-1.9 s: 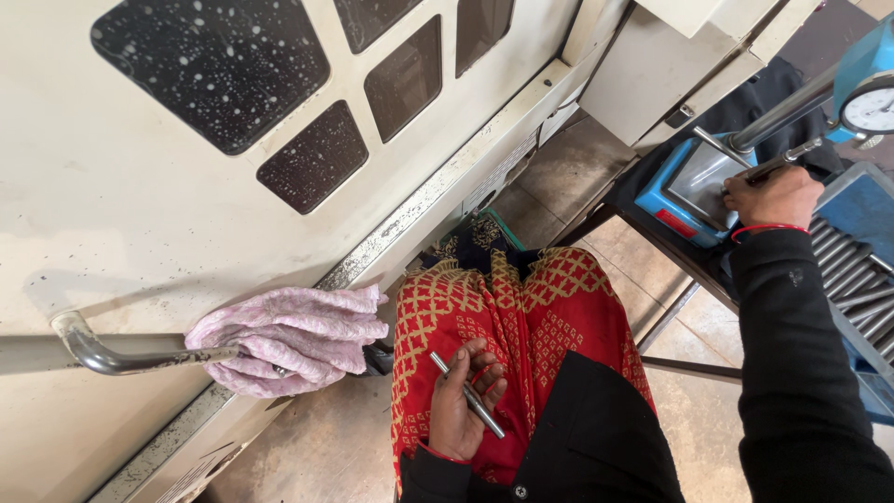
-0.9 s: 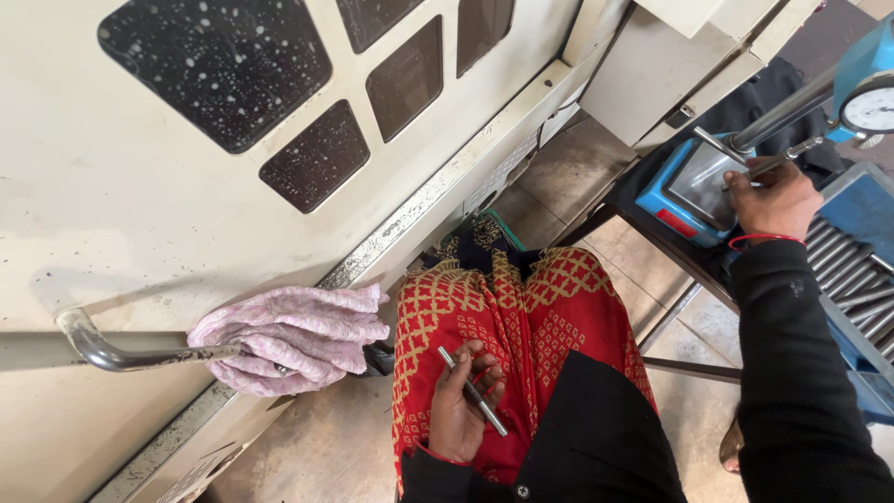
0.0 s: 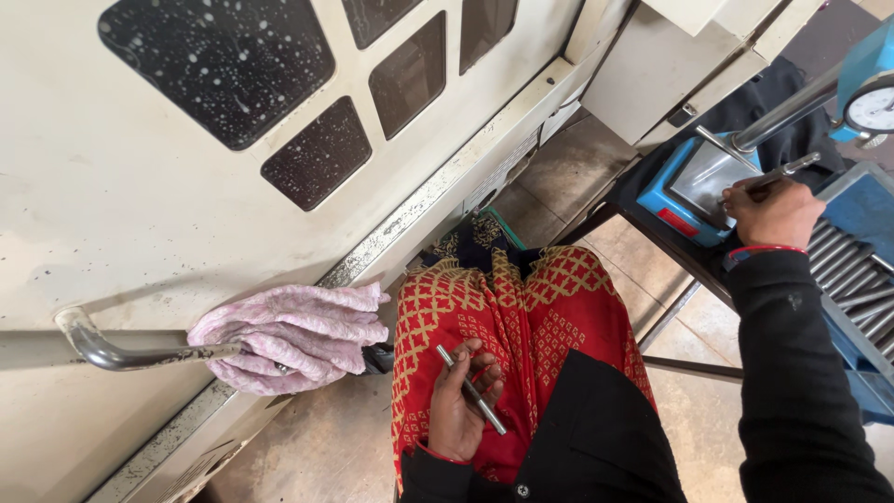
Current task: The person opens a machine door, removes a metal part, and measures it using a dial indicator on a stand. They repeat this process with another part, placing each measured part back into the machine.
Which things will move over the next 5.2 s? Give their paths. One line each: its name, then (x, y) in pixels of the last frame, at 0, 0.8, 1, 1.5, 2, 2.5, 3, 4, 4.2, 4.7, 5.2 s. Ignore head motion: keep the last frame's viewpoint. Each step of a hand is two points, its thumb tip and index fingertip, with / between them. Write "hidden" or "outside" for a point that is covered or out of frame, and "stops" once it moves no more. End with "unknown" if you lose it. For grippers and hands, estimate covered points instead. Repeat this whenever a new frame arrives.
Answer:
machined steel shaft: (771, 177) (773, 164) (774, 165) (754, 189) (761, 205) (750, 191) (756, 193) (773, 171) stops
right hand: (731, 191)/(735, 195) (732, 180)/(742, 183) (733, 178)/(740, 186) (726, 203)/(730, 212) (771, 200)/(775, 205) (726, 199)/(732, 198) (718, 205)/(730, 208) (735, 188)/(740, 197) (736, 186)/(741, 193) (737, 185)/(743, 192) (747, 176)/(747, 181)

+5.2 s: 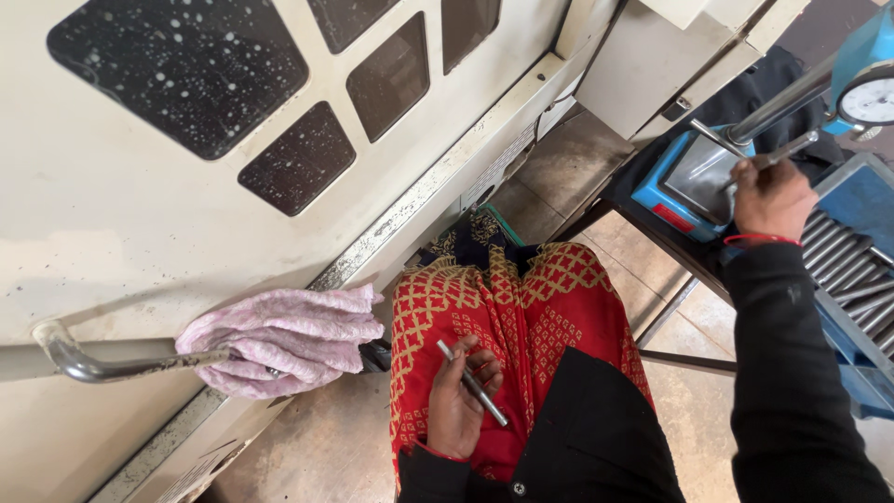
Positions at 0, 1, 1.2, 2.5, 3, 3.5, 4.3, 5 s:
machined steel shaft: (770, 161) (549, 346) (592, 314) (767, 263) outside outside outside hidden
steel shaft with stepped end: (472, 383) (530, 347) (540, 344) (771, 273) hidden hidden hidden hidden
left hand: (456, 351)/(474, 340) (504, 337)/(521, 329) (495, 328)/(510, 323) (453, 363)/(464, 352) (411, 369)/(418, 356) (406, 329)/(421, 313) (426, 300)/(448, 283) unknown
right hand: (745, 165)/(744, 169) (561, 368)/(542, 361) (589, 339)/(567, 326) (779, 255)/(761, 251) outside (890, 135)/outside outside outside

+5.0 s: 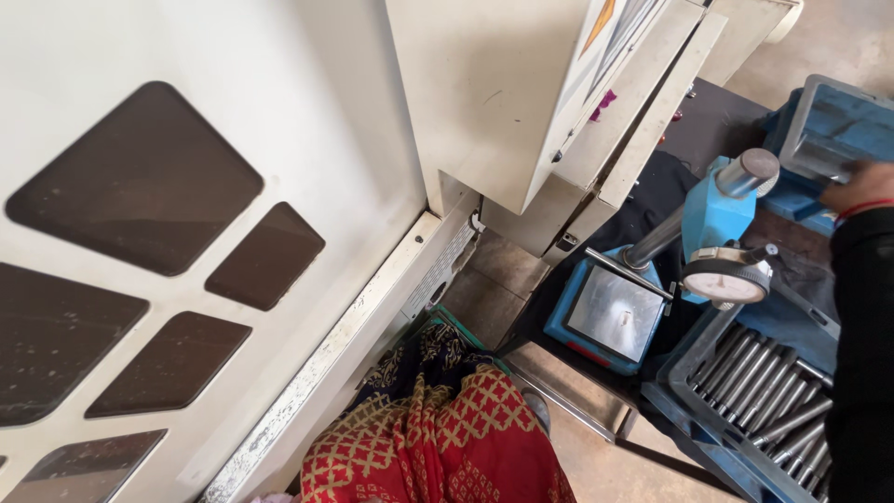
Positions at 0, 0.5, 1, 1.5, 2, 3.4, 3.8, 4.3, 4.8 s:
steel shaft with stepped end: hidden hidden hidden hidden hidden outside outside (312, 440) outside
right hand: (805, 198)/(829, 173) (834, 230)/(841, 209) (791, 252)/(801, 241) (733, 328)/(753, 311) (766, 349)/(794, 339) outside outside outside outside

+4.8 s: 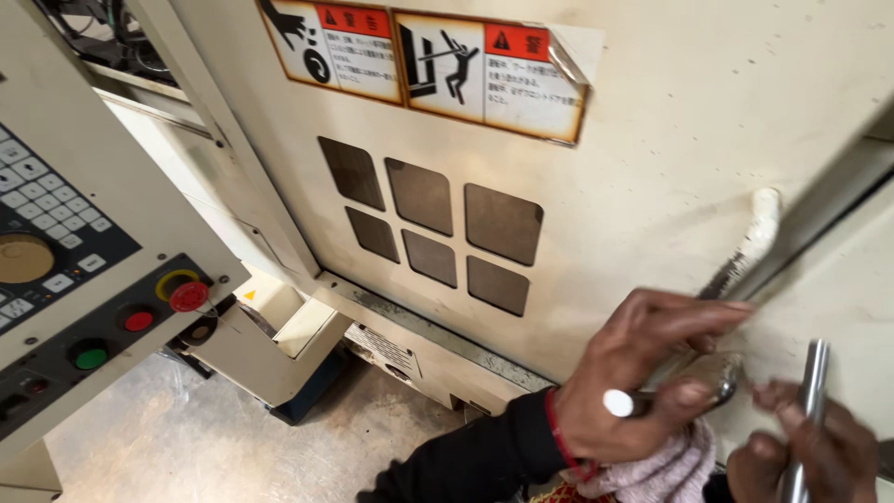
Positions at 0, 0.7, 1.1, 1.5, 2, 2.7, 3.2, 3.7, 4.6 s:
steel shaft with stepped end: (807, 423) (768, 412) (749, 403) (743, 409) (745, 414) (741, 415) stops
dark plain steel rod: (654, 402) (658, 370) (652, 371) (664, 378) stops
left hand: (707, 383)/(726, 311) (659, 340)/(754, 328) (639, 343)/(737, 327) (653, 354)/(734, 341) (647, 350)/(732, 347) (648, 354)/(730, 352) (651, 358)/(733, 357) (660, 361)/(735, 359) (667, 363)/(735, 366)
right hand: (766, 430)/(778, 409) (733, 416)/(738, 389) (710, 393)/(718, 380) (695, 388)/(715, 385) (692, 392)/(713, 389) (691, 395)/(712, 389) (691, 395)/(712, 391) (689, 392)/(718, 392) (683, 392)/(715, 391)

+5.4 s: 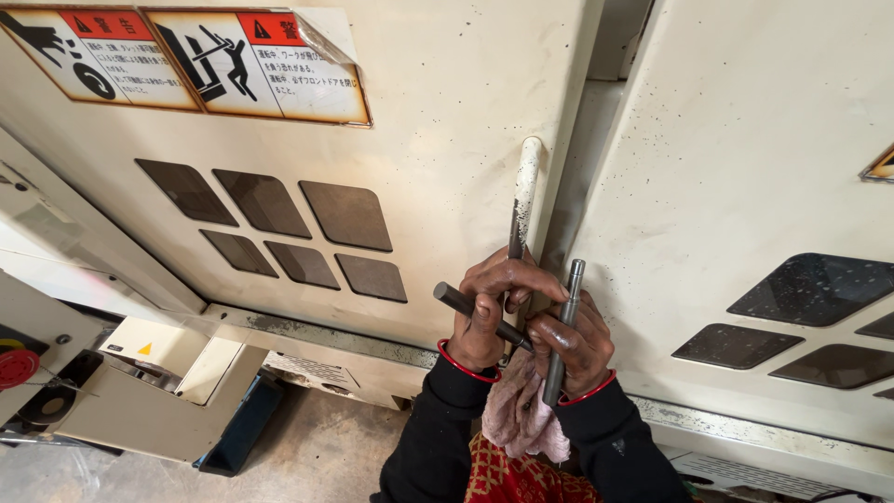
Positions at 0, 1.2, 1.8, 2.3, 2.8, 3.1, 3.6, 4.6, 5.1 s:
left hand: (477, 303)/(553, 294) (482, 305)/(554, 296) (483, 305)/(555, 294) (482, 304)/(556, 295) (482, 304)/(556, 296) (482, 306)/(556, 296) (483, 306)/(554, 296) (470, 297)/(544, 305) (449, 290)/(529, 306)

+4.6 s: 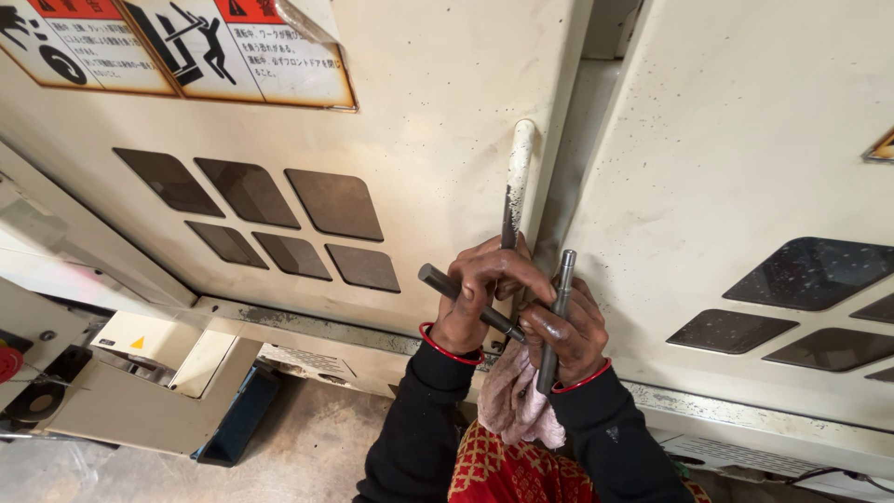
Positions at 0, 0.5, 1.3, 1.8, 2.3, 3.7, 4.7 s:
left hand: (461, 288)/(537, 294) (439, 280)/(523, 295) (428, 285)/(523, 290) (431, 289)/(523, 292) (447, 294)/(533, 291) (466, 291)/(532, 292) (497, 283)/(507, 299)

